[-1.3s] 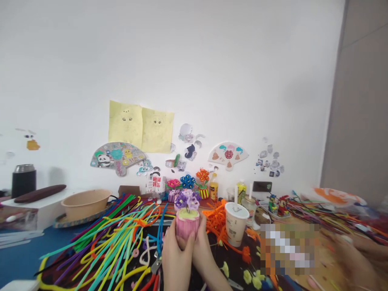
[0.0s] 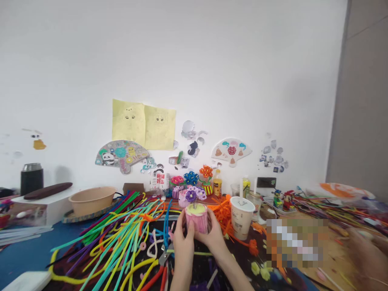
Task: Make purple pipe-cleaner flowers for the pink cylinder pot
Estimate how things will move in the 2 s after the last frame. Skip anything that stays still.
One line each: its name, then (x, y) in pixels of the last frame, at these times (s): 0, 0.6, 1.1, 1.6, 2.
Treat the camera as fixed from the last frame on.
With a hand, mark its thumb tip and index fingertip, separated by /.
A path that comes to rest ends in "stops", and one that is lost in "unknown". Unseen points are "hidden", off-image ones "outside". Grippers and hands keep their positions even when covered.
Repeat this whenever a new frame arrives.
pink cylinder pot with purple pipe-cleaner flowers: (196, 213) (200, 223) (196, 230) (199, 238) (199, 241)
left hand: (189, 219)/(186, 210) (193, 218)/(190, 216) (192, 221)/(192, 223) (195, 225)/(195, 223) (195, 228)/(195, 228)
right hand: (192, 232)/(201, 208) (202, 245)/(195, 214) (195, 247)/(192, 220) (197, 227)/(193, 221) (194, 235)/(196, 228)

